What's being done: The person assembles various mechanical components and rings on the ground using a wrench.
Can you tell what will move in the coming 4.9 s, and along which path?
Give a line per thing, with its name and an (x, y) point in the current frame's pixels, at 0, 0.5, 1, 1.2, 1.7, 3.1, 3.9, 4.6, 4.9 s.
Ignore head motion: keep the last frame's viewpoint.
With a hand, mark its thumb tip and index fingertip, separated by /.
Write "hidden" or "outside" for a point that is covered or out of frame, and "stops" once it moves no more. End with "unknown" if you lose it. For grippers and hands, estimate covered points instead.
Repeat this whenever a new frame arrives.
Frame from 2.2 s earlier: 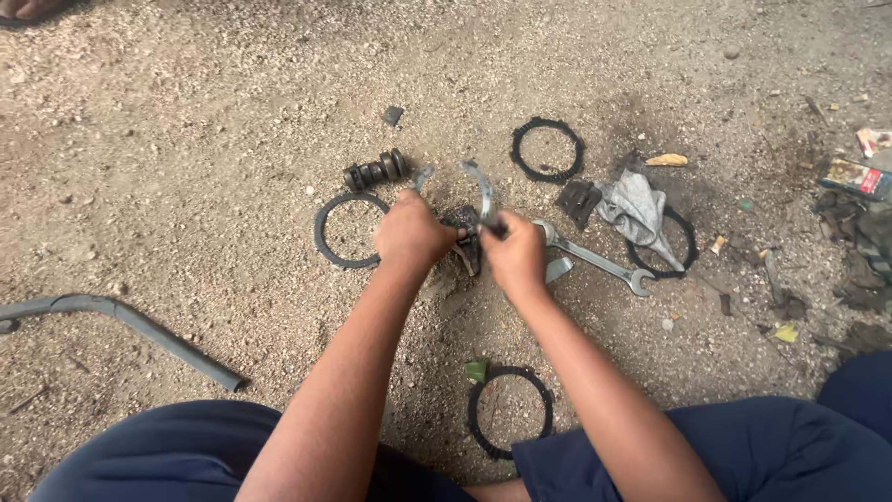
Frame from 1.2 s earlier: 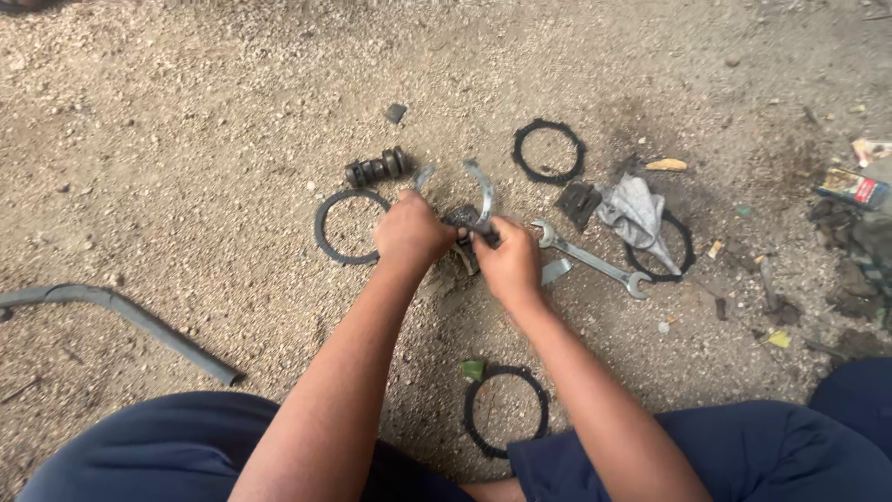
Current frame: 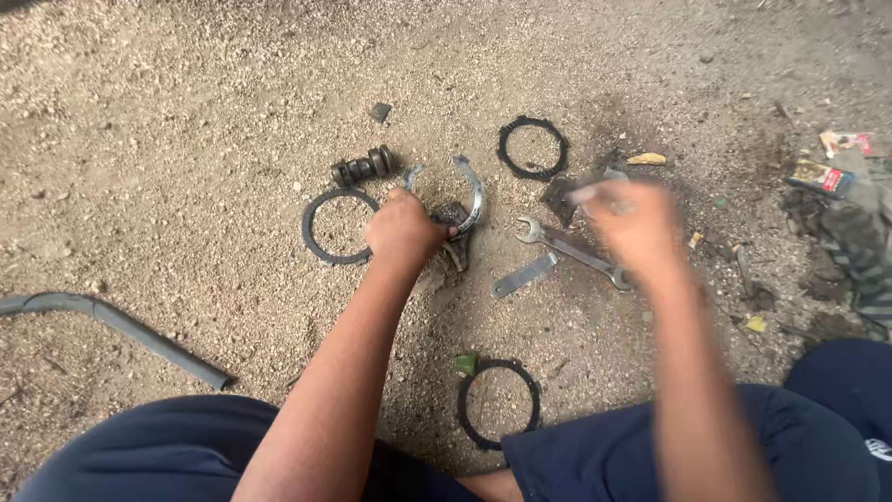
broken C-shaped silver clutch ring: (446, 198) (448, 195) (449, 200) (443, 201) (444, 207) (434, 211) (429, 196) (426, 209) (425, 202)
silver open-ended wrench: (573, 252) (573, 252) (585, 252) (583, 262) (555, 231) (542, 208) (542, 197) (490, 243) (494, 240)
small dark chisel-like tool: (585, 195) (567, 260) stops
left hand: (458, 236)/(394, 204) (460, 232)/(401, 202) (458, 238)/(401, 210) (458, 236)/(400, 216) (448, 244)/(398, 211) (435, 231)/(408, 238) (416, 214)/(398, 220) stops
right hand: (583, 203)/(579, 194) (614, 277)/(615, 247) (596, 286)/(609, 263) (589, 286)/(591, 276) (548, 259)/(556, 244) (538, 219)/(527, 234) (518, 225)/(515, 233) (513, 238)/(512, 247) (519, 237)/(518, 236)

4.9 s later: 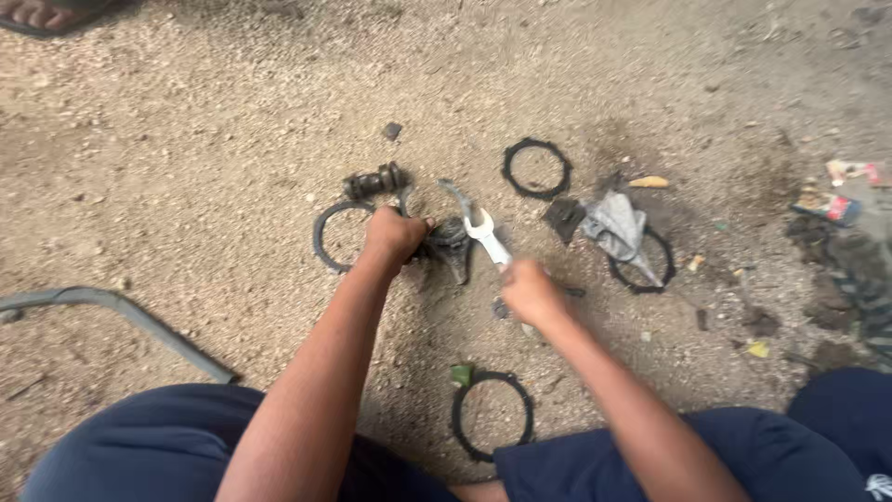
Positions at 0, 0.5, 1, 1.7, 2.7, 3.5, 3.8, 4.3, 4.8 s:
silver open-ended wrench: (499, 254) (577, 199) (615, 196) (515, 248) (523, 234) (518, 250) (497, 265) (517, 237) (531, 227)
left hand: (430, 223)/(405, 233) (418, 222)/(403, 231) (435, 209)/(419, 217) (428, 224)/(400, 211) (425, 212)/(412, 219) (417, 213)/(412, 207) (417, 214)/(405, 214) (407, 225)/(398, 235) (404, 227)/(393, 232)
right hand: (525, 253)/(525, 251) (530, 231)/(527, 234) (612, 191)/(598, 203) (513, 260)/(504, 271) (519, 251)/(516, 238) (523, 271)/(516, 263) (509, 286)/(505, 269) (521, 261)/(515, 244) (522, 255)/(529, 222)

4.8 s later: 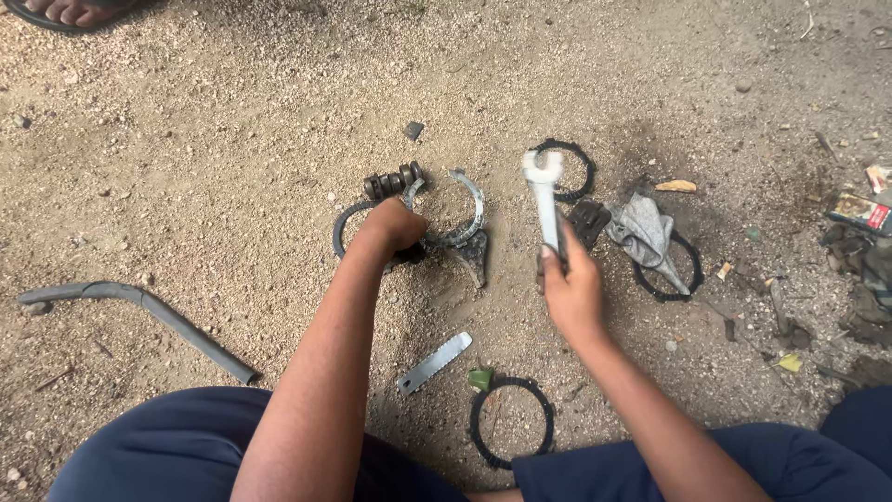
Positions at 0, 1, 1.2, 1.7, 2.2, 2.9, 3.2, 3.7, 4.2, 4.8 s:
silver open-ended wrench: (549, 227) (547, 236) (504, 269) (546, 274) (542, 259) (548, 244) (530, 246) (551, 252) (530, 262) (629, 240)
left hand: (417, 224)/(406, 229) (420, 220)/(412, 234) (424, 215)/(416, 224) (419, 221)/(420, 231) (426, 215)/(421, 229) (426, 215)/(414, 227) (420, 205)/(421, 224) (425, 211)/(419, 226) (425, 221)/(418, 231) (423, 221)/(418, 234)
right hand: (539, 256)/(547, 222) (538, 269)/(542, 246) (511, 288)/(505, 253) (547, 305)/(544, 255) (546, 304)/(545, 283) (553, 277)/(544, 279) (541, 276)/(541, 276) (547, 283)/(540, 288) (542, 289)/(535, 292) (638, 264)/(658, 252)

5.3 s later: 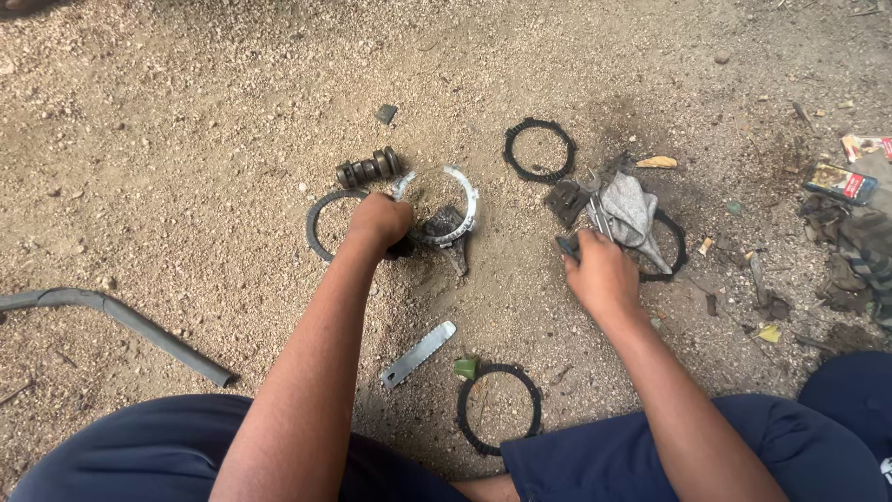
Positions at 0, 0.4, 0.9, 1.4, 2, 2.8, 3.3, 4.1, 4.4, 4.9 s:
broken C-shaped silver clutch ring: (436, 205) (465, 209) (470, 211) (453, 216) stops
small dark chisel-like tool: (569, 248) (565, 245) (556, 246) (510, 249) (512, 242) (476, 260) (496, 261) (499, 265) (499, 259) (487, 271)
left hand: (402, 210)/(399, 224) (437, 209)/(426, 205) (449, 212)/(434, 223) (420, 220)/(412, 227) (418, 222)/(410, 233) (446, 236)/(428, 233) (446, 244)/(436, 247) (464, 253)/(446, 235) (464, 250)/(447, 243) (466, 249)/(446, 232)
right hand: (569, 259)/(579, 245) (561, 255)/(572, 249) (553, 254)/(560, 249) (508, 258)/(503, 240) (503, 248)/(504, 239) (479, 255)/(479, 251) (478, 250)/(485, 247) (481, 248)/(486, 237) (486, 239)/(490, 235) (479, 248)/(481, 247)

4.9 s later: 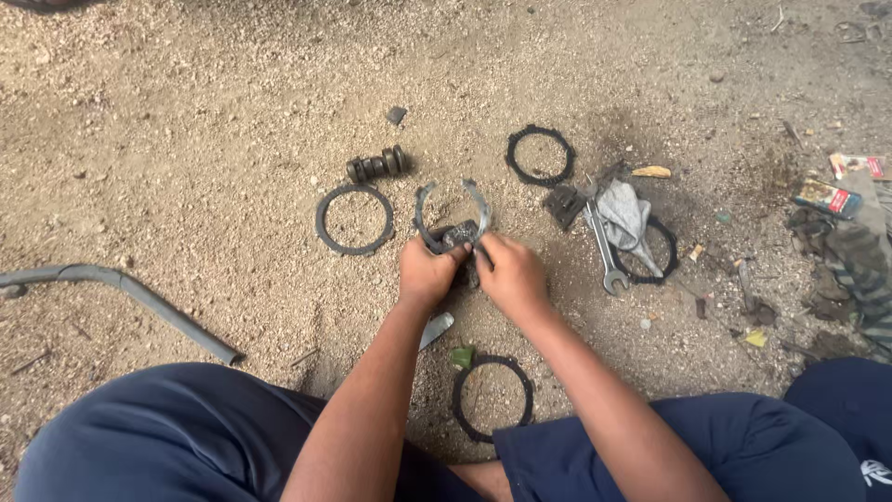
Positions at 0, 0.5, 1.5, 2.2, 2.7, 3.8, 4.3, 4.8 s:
small dark chisel-like tool: (482, 254) (479, 250) (511, 227) (471, 229) (483, 227) (495, 246) (482, 249) (488, 244)
left hand: (466, 246)/(448, 232) (465, 246)/(454, 233) (468, 245)/(457, 232) (444, 236)/(420, 223) (443, 228)/(435, 233) (457, 238)/(438, 248) stops
right hand: (478, 246)/(481, 245) (475, 242)/(478, 235) (502, 230)/(514, 222) (468, 232)/(477, 217) (479, 228)/(485, 219) (485, 245)/(488, 237) (472, 247)/(474, 241) (474, 243)/(482, 244)

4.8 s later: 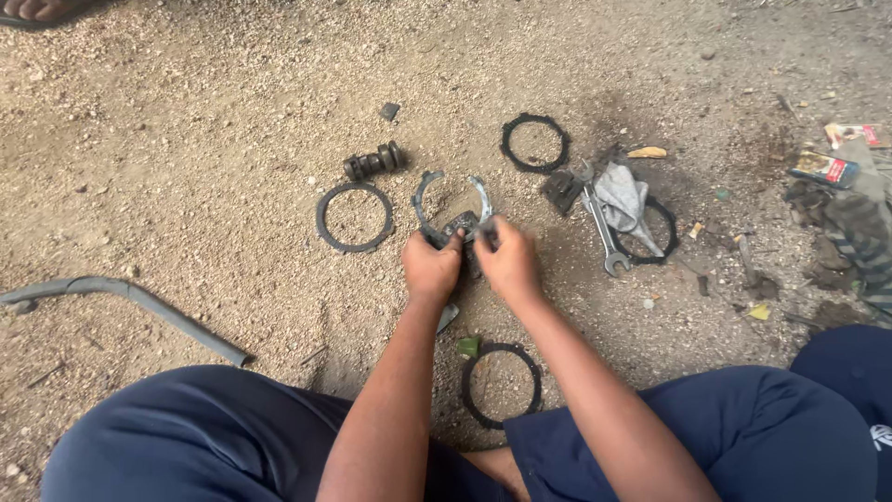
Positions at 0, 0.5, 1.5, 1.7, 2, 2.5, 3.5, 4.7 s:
small dark chisel-like tool: (488, 238) (481, 238) (497, 227) (500, 225) (496, 227) (492, 229) (483, 238) (548, 261)
right hand: (475, 238)/(482, 238) (477, 233)/(486, 230) (472, 249)/(475, 241) (486, 226)/(487, 216) (491, 231)/(489, 223) (486, 232)/(487, 227) (479, 239)/(482, 231) (479, 234)/(483, 234)

